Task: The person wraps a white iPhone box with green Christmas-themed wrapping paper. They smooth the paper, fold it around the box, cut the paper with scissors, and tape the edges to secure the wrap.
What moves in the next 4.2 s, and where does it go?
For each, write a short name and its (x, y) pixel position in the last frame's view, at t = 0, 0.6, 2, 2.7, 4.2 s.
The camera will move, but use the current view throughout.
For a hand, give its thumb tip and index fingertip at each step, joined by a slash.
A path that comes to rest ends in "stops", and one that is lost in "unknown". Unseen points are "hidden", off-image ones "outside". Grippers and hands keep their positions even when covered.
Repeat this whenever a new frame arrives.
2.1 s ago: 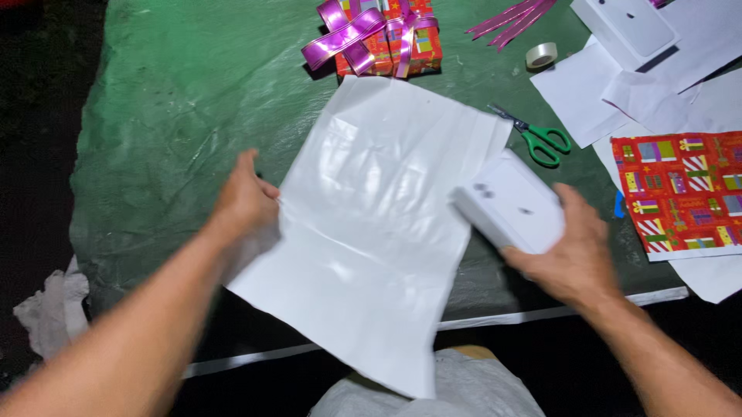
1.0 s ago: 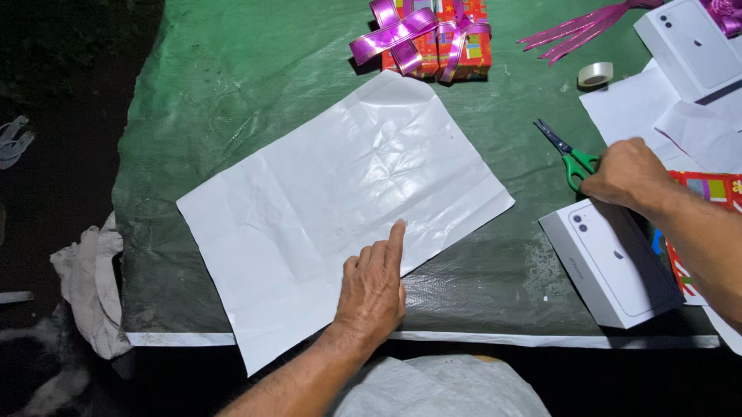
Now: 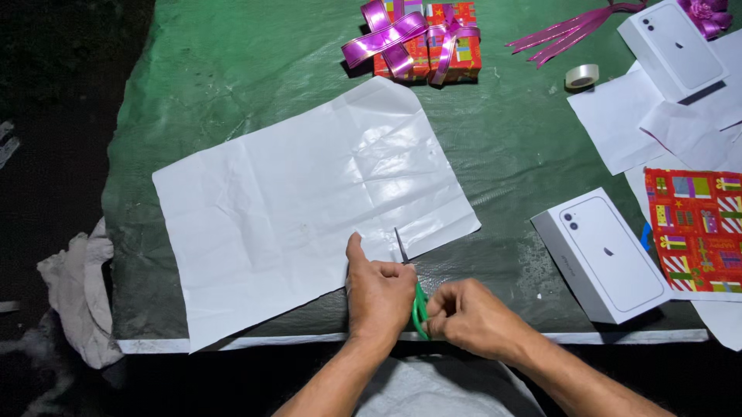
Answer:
green Christmas wrapping paper with white back: (311, 206) (313, 203) (334, 199) (381, 174) (401, 155)
green-handled scissors: (414, 287) (411, 271) (470, 271) (505, 276) (517, 271)
left hand: (412, 268)/(352, 236) (403, 254)/(354, 214) (380, 276)/(420, 239) (424, 273)/(463, 251) (425, 249)/(377, 232)
right hand: (428, 327)/(436, 329) (422, 300)/(424, 302) (463, 285)/(467, 297) (492, 292)/(489, 301) (507, 276)/(505, 288)

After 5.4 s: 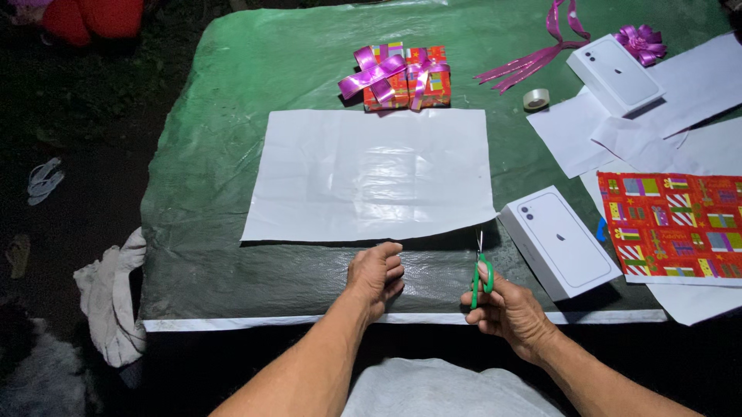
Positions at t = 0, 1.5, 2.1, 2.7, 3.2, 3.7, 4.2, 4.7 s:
green Christmas wrapping paper with white back: (373, 175) (369, 182) (368, 182) (366, 181) (369, 185) stops
green-handled scissors: (480, 266) (427, 287) (423, 280) (419, 274) (420, 268) stops
left hand: (401, 240)/(398, 247) (393, 223)/(401, 238) stops
right hand: (484, 264)/(478, 296) (431, 288)/(427, 321) (426, 280)/(424, 313) (415, 285)/(418, 303) (417, 273)/(419, 296) (415, 281)/(418, 298) (414, 277)/(418, 301) (416, 274)/(418, 296)

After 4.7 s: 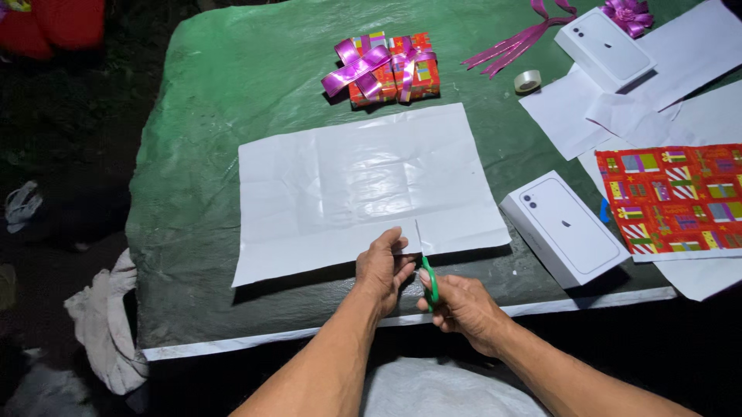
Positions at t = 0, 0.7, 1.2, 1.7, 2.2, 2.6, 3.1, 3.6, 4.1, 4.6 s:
green-handled scissors: (425, 265) (426, 263) (424, 263) (424, 261) (424, 260) (426, 261) (425, 257) (424, 258) (426, 259) (426, 246)
right hand: (423, 275)/(426, 297) (424, 269)/(426, 294) (423, 271)/(424, 291) (422, 272)/(424, 286) (420, 270)/(425, 286) (419, 265)/(426, 284) (420, 262)/(428, 286) (419, 269)/(426, 286) (421, 268)/(425, 287) (422, 250)/(427, 277)

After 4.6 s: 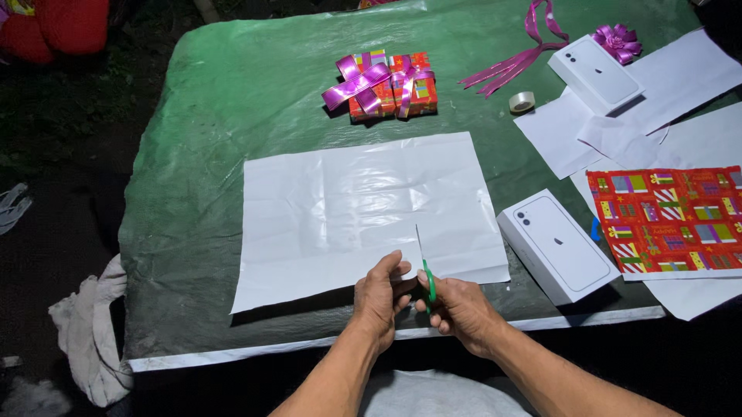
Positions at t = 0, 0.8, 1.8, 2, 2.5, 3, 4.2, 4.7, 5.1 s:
green-handled scissors: (425, 268) (430, 266) (430, 262) (429, 263) (428, 254) (428, 249) stops
left hand: (396, 253)/(408, 266) (398, 247)/(413, 263) (399, 244)/(413, 262) (397, 244)/(413, 262) (400, 243)/(413, 263) (399, 244)/(412, 264) (387, 258)/(358, 209) (394, 259)/(367, 215) (394, 257)/(366, 207)
right hand: (421, 272)/(425, 299) (425, 274)/(426, 293) (427, 271)/(429, 287) (428, 270)/(430, 292) (428, 259)/(423, 281) (429, 254)/(427, 280) (423, 257)/(429, 277) (425, 247)/(428, 269) (424, 257)/(430, 273)

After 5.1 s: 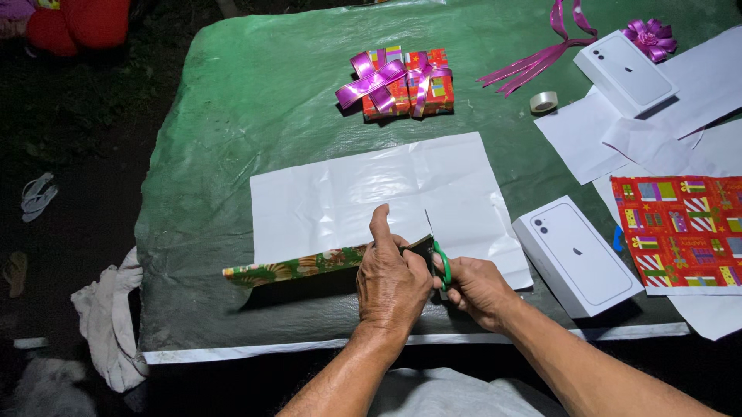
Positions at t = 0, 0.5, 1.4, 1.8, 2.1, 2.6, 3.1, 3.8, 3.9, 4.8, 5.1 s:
green-handled scissors: (437, 247) (437, 241) (436, 239) (434, 237) (437, 249) (438, 241) (439, 250) (440, 248) (440, 247) (431, 224) (430, 218)
right hand: (436, 257)/(442, 274) (435, 242)/(435, 266) (433, 242)/(435, 265) (436, 239)/(439, 264) (431, 249)/(437, 266) (433, 233)/(429, 255) (432, 252)/(432, 261) (428, 242)/(432, 253) (429, 237)/(433, 252) (426, 225)/(440, 245) (423, 217)/(446, 239)

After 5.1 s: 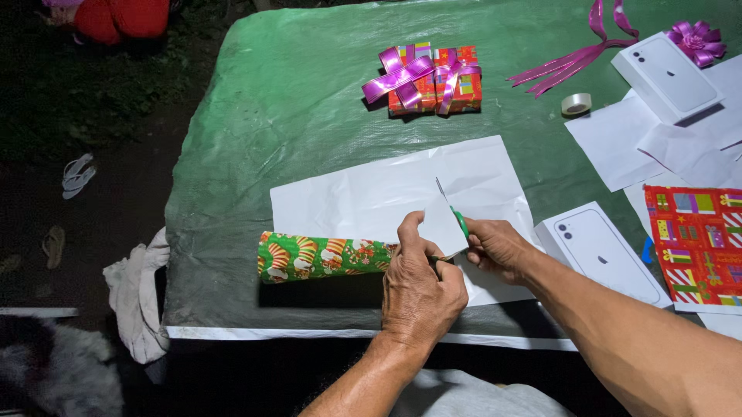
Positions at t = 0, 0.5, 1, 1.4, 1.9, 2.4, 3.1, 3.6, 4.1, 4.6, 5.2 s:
right hand: (452, 217)/(475, 240) (451, 231)/(458, 246) (447, 209)/(459, 235) (447, 217)/(456, 237) (444, 205)/(457, 226) (445, 215)/(456, 238) (443, 211)/(448, 226) (445, 202)/(448, 216) (444, 203)/(446, 216) (443, 199)/(445, 214) (444, 201)/(451, 214)

